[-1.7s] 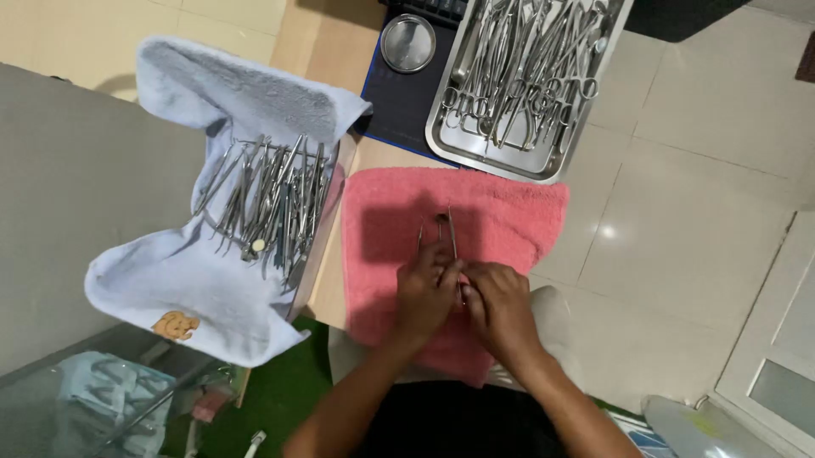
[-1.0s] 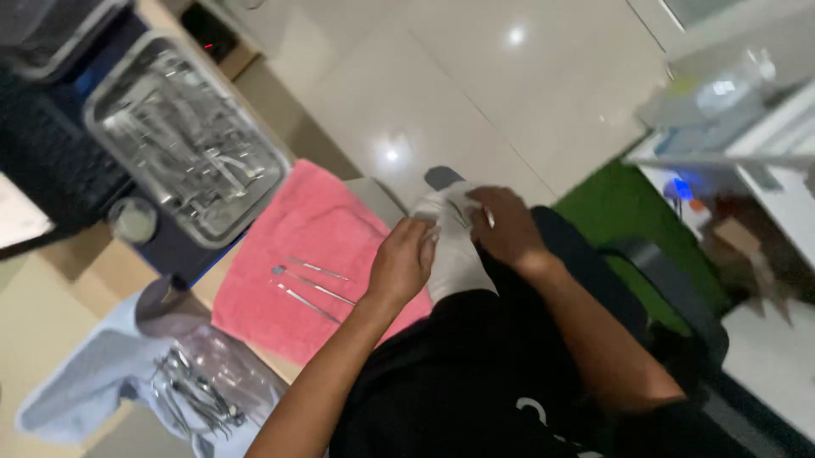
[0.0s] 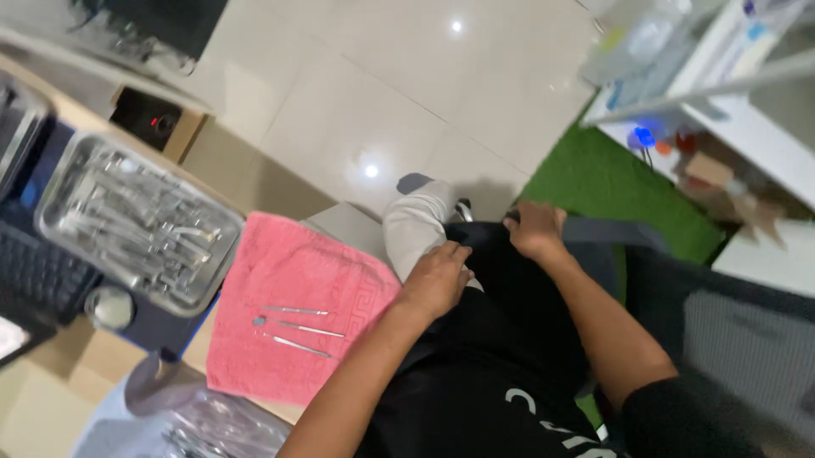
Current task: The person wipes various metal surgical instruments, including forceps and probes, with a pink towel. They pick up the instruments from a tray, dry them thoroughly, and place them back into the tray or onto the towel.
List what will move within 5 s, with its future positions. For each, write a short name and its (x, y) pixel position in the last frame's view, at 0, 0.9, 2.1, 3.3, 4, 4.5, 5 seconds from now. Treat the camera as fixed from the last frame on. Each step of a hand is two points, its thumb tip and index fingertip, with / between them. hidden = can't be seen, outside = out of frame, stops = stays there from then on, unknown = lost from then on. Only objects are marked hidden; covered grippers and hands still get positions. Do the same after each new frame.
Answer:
pink towel: (295, 309) (295, 309) (295, 309) (356, 355) (358, 362) (360, 360) (359, 381)
hooked steel dental probe: (294, 310) (294, 310) (294, 310) (321, 325) (331, 331) (341, 333) (343, 321)
left hand: (468, 274)/(469, 250) (335, 353)/(303, 349) (351, 361)/(320, 369) (329, 343)/(304, 340) (340, 348)/(327, 340) (345, 348)/(333, 338) (356, 338)/(349, 330)
right hand: (507, 224)/(516, 219) (324, 346)/(313, 334) (339, 357)/(330, 349) (323, 299)/(329, 282) (322, 296)/(311, 295) (325, 308)/(313, 310) (326, 327)/(301, 329)

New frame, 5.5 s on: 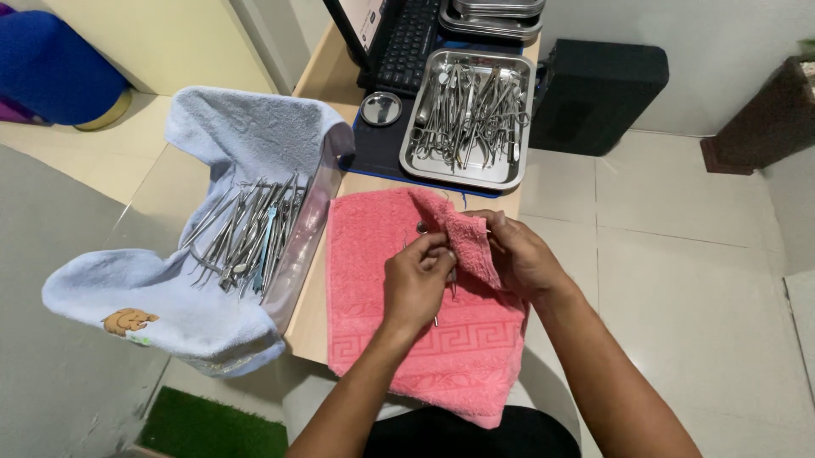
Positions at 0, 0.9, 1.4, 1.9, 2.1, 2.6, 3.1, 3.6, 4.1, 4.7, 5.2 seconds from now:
hooked steel dental probe: (452, 263) (437, 235) (426, 232) (397, 200) (410, 207) (413, 212) (403, 215) (426, 231) (458, 138) (442, 136) hidden
steel dental mirror: (430, 275) (430, 275) (430, 275) (430, 275) (430, 275) (430, 275) (430, 275) (430, 275) (430, 275) (430, 275) (379, 278)
left hand: (452, 252)/(450, 238) (435, 226)/(440, 215) (431, 220)/(432, 216) (389, 188)/(388, 187) (399, 191)/(398, 192) (415, 204)/(405, 176) (402, 202)/(398, 188) (430, 225)/(426, 217) (422, 238)/(419, 238) (405, 227)/(403, 225) (390, 232)/(389, 222)
right hand: (495, 215)/(461, 216) (451, 244)/(448, 225) (445, 254)/(446, 248) (475, 237)/(466, 230) (450, 264)/(451, 245) (454, 280)/(448, 264) (525, 205)/(527, 192) (434, 249)/(433, 244) (457, 127)/(462, 127) (446, 126)/(450, 123) (429, 272)/(435, 260)

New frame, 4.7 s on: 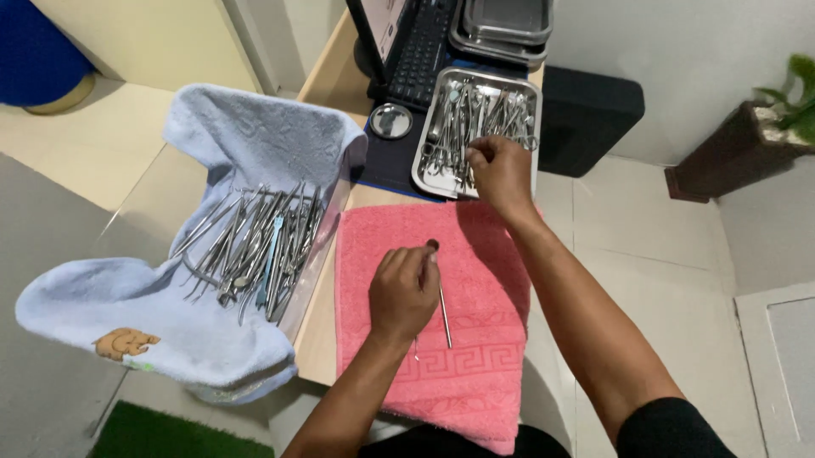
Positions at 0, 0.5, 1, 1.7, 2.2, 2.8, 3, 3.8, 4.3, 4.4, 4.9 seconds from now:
steel dental mirror: (442, 298) (451, 300) (461, 273) (461, 278) (463, 285) (450, 294) (450, 295) (470, 303) (463, 282) (464, 283) (463, 289)
left hand: (432, 256)/(429, 253) (417, 260)/(414, 250) (460, 277)/(464, 279) (459, 277)/(468, 276) (458, 300)/(464, 296) (443, 302)/(452, 300) (446, 303)/(456, 300) (474, 300)/(479, 290) (468, 291)/(467, 282) stops
right hand: (469, 153)/(472, 150) (451, 302)/(457, 289) (466, 298)/(480, 284) (520, 240)/(514, 235) (494, 263)/(485, 254) (488, 277)/(481, 252) (489, 275)/(476, 256) (497, 248)/(486, 245) (475, 267)/(461, 264) (473, 269)/(466, 267) (489, 258)/(473, 263)

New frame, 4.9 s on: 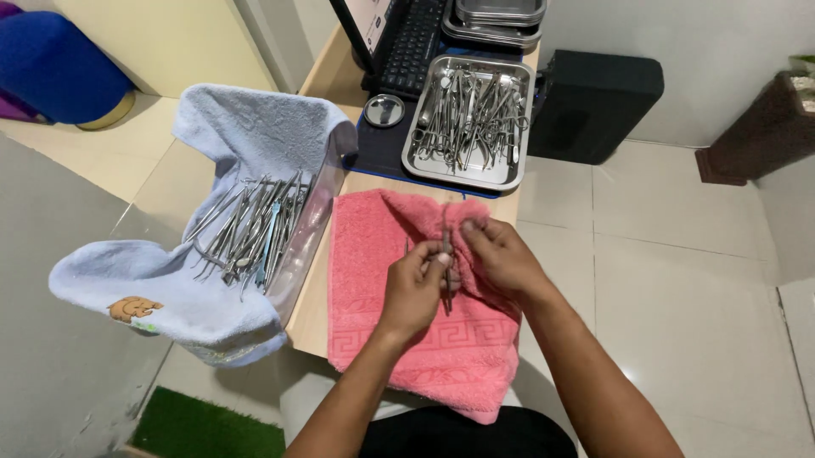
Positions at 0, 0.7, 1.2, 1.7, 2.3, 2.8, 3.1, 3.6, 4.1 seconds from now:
steel dental mirror: (447, 257) (418, 189) (411, 197) (435, 215) (432, 211) (464, 168) (460, 127) (452, 117) hidden
left hand: (446, 257)/(452, 251) (419, 195)/(424, 189) (415, 202)/(418, 199) (439, 222)/(441, 217) (435, 220)/(443, 210) (423, 241)/(423, 229) (414, 243)/(411, 239) (402, 235)/(401, 231) (412, 266)/(395, 269)
right hand: (468, 224)/(454, 230) (475, 236)/(460, 231) (464, 259)/(459, 246) (459, 254)/(453, 240) (460, 236)/(461, 231) (467, 189)/(467, 195) (458, 127)/(465, 136) (451, 117)/(459, 117) (504, 215)/(527, 208)

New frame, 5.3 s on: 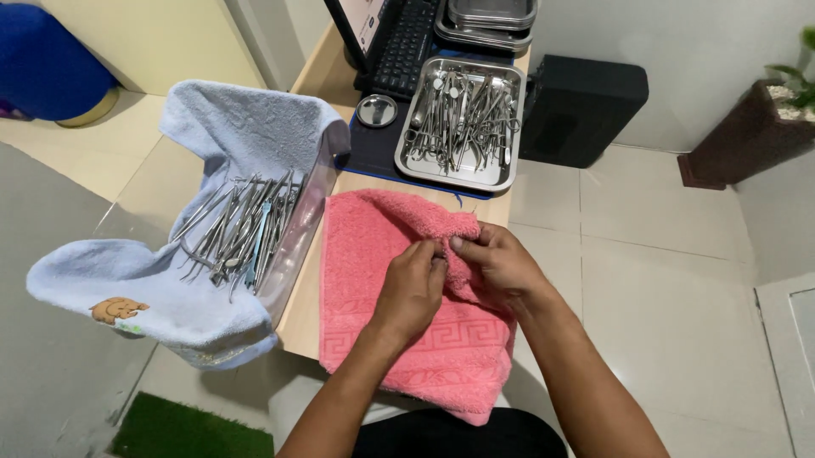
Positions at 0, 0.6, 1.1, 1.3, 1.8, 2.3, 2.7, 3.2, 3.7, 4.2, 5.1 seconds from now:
double-ended steel dental scaler: (437, 258) (418, 251) (412, 237) (416, 250) (445, 266) (441, 263) (448, 278) (422, 242) (384, 193) (402, 201) (423, 267)
left hand: (444, 261)/(440, 253) (405, 262)/(413, 253) (404, 246)/(407, 235) (419, 253)/(420, 244) (445, 284)/(441, 278) (443, 263)/(441, 257) (448, 267)/(460, 266) (421, 237)/(418, 231) (389, 198)/(391, 190) (408, 208)/(413, 200) (430, 263)/(425, 255)
right hand: (454, 240)/(443, 235) (456, 239)/(449, 231) (467, 231)/(456, 224) (455, 229)/(448, 213) (480, 224)/(469, 194) (453, 222)/(441, 215) (478, 221)/(465, 218) (482, 214)/(472, 202) (434, 268)/(433, 264) (442, 254)/(436, 244) (457, 240)/(449, 235)

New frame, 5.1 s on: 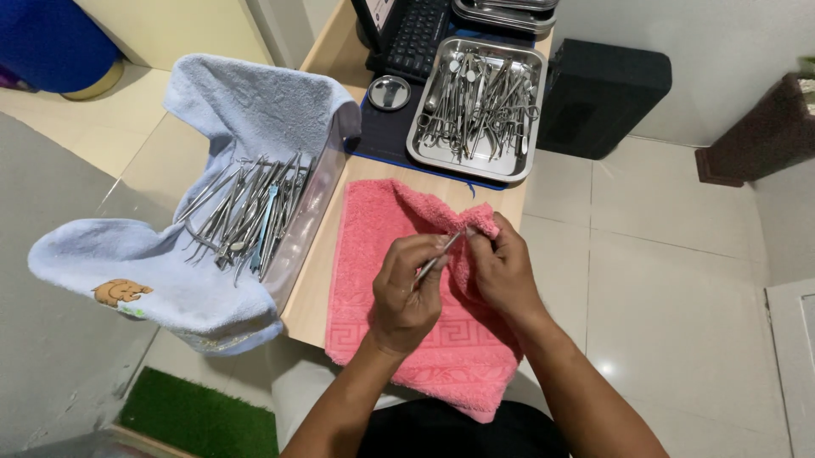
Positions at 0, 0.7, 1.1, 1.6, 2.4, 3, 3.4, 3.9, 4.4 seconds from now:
pink towel: (425, 300) (424, 302) (429, 298) (428, 293) (416, 272) stops
double-ended steel dental scaler: (437, 258) (423, 252) (432, 229) (389, 228) (463, 174) (457, 109) hidden hidden hidden
left hand: (444, 255)/(439, 246) (429, 250)/(423, 238) (433, 228)/(436, 204) (388, 219)/(392, 209) (438, 229)/(431, 209) (424, 233)/(420, 237) (380, 264)/(382, 264) (190, 158)/(196, 150) (215, 198)/(200, 183)
right hand: (471, 230)/(462, 225) (470, 241)/(467, 231) (519, 209)/(544, 183) (453, 261)/(455, 225) (465, 174)/(464, 179) (457, 89)/(464, 86) (283, 177)/(289, 168) (233, 158)/(242, 159) (245, 180)/(226, 184)

